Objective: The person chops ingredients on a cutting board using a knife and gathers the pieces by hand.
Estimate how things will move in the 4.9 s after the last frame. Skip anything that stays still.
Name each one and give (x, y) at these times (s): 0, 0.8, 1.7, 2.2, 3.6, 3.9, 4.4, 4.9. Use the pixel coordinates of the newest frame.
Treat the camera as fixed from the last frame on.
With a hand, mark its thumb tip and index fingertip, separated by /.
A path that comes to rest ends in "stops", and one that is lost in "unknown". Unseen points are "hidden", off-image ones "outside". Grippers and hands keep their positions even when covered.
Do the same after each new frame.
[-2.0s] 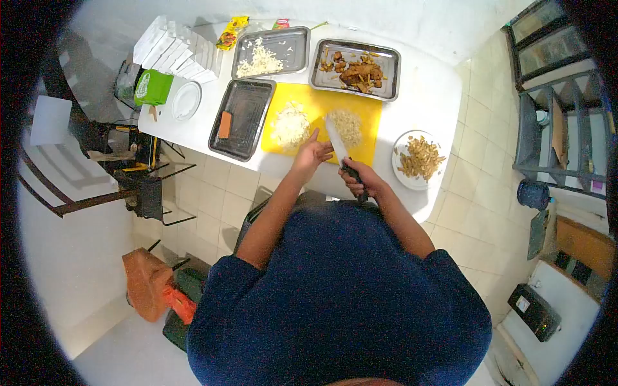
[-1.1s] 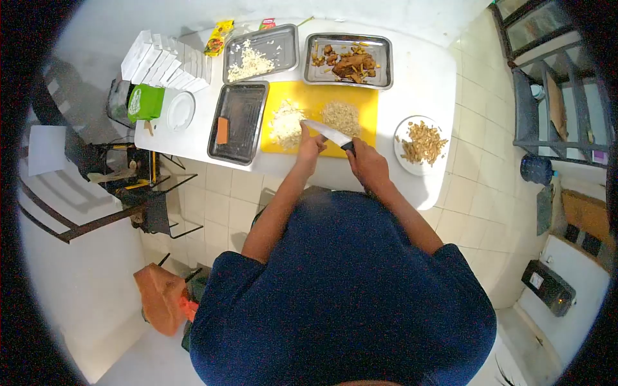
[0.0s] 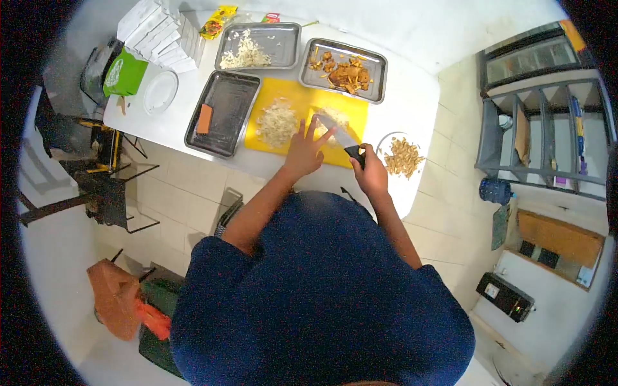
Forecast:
black-handled kitchen knife: (348, 142) (345, 149) (347, 149) (341, 147) (329, 156) stops
small garlic slice: hidden hidden hidden hidden (270, 148) (275, 149) (296, 148) (299, 143)
left hand: (319, 152)/(334, 128) (328, 159)/(343, 139) (327, 152)/(326, 127) (338, 157)/(332, 129) (271, 151)/(267, 147) (275, 152)/(272, 150) (295, 153)/(293, 152) (298, 147)/(296, 144)
right hand: (353, 160)/(364, 148) (359, 154)/(349, 162) (347, 161)/(351, 162) (342, 169)/(346, 161) (337, 177)/(339, 169) stops

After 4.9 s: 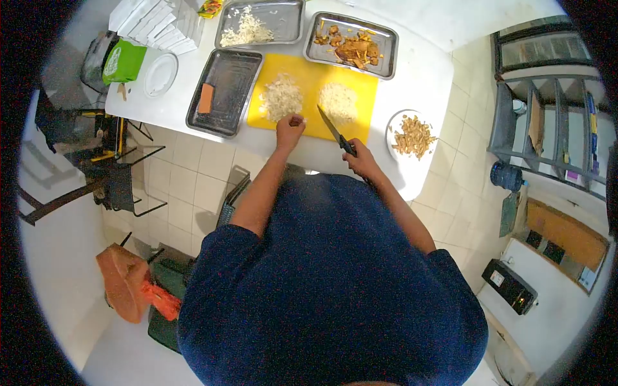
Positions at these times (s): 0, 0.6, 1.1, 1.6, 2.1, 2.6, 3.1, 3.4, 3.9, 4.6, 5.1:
left hand: (303, 123)/(301, 120) (306, 124)/(303, 124) (309, 121)/(306, 121) (308, 122)/(306, 117) (312, 138)/(311, 121) (308, 140)/(310, 119) stops

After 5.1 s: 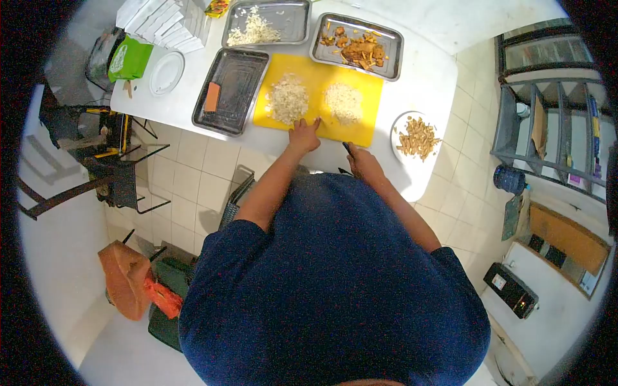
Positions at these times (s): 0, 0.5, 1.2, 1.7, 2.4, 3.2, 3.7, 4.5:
right hand: (349, 157)/(349, 146) (350, 156)/(350, 143) (348, 153)/(349, 141) (351, 155)/(350, 143) (350, 155)/(351, 144) (347, 154)/(348, 142) (347, 155)/(347, 141) (347, 144)/(346, 138)

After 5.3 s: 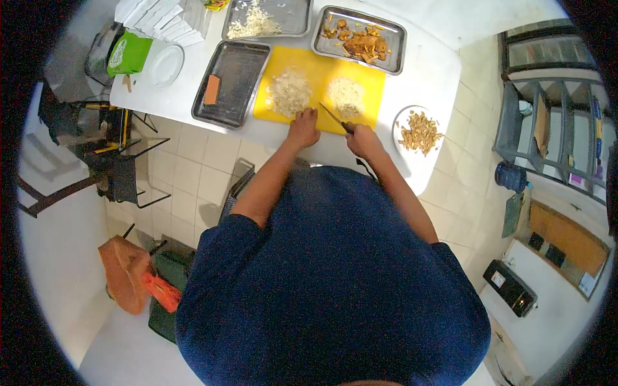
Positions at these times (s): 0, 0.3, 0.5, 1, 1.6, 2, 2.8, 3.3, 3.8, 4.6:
black-handled kitchen knife: (342, 124) (345, 128) (344, 129) (349, 133) (345, 133) (347, 135) (344, 133) stops
left hand: (315, 132)/(314, 111) (315, 132)/(317, 112) (313, 125)/(313, 108) (312, 110)/(311, 110) (318, 113)/(315, 113) stops
right hand: (349, 136)/(347, 130) (353, 144)/(354, 132) (352, 143)/(353, 131) (358, 149)/(359, 139) (353, 148)/(354, 137) (353, 150)/(354, 138) (353, 150)/(352, 138) (349, 145)/(349, 132) (351, 149)/(351, 135) (352, 149)/(351, 136)

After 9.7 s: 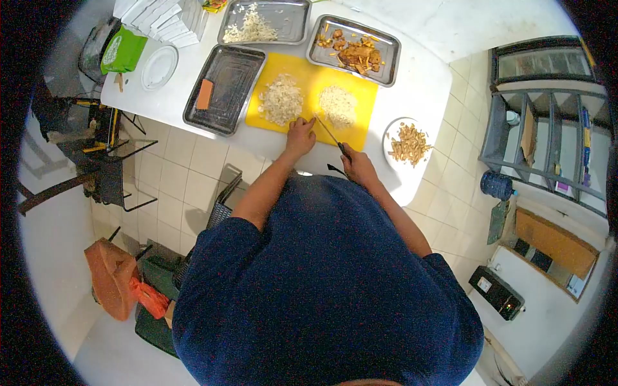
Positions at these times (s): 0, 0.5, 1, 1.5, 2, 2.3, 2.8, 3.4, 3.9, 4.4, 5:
left hand: (312, 134)/(314, 119) (311, 134)/(314, 119) (309, 135)/(313, 120) (309, 135)/(314, 120) (309, 136)/(311, 118) (310, 138)/(313, 119) (310, 137)/(312, 118) (309, 141)/(311, 123) (304, 144)/(311, 130) (296, 137)/(295, 132) (283, 128)/(276, 129)

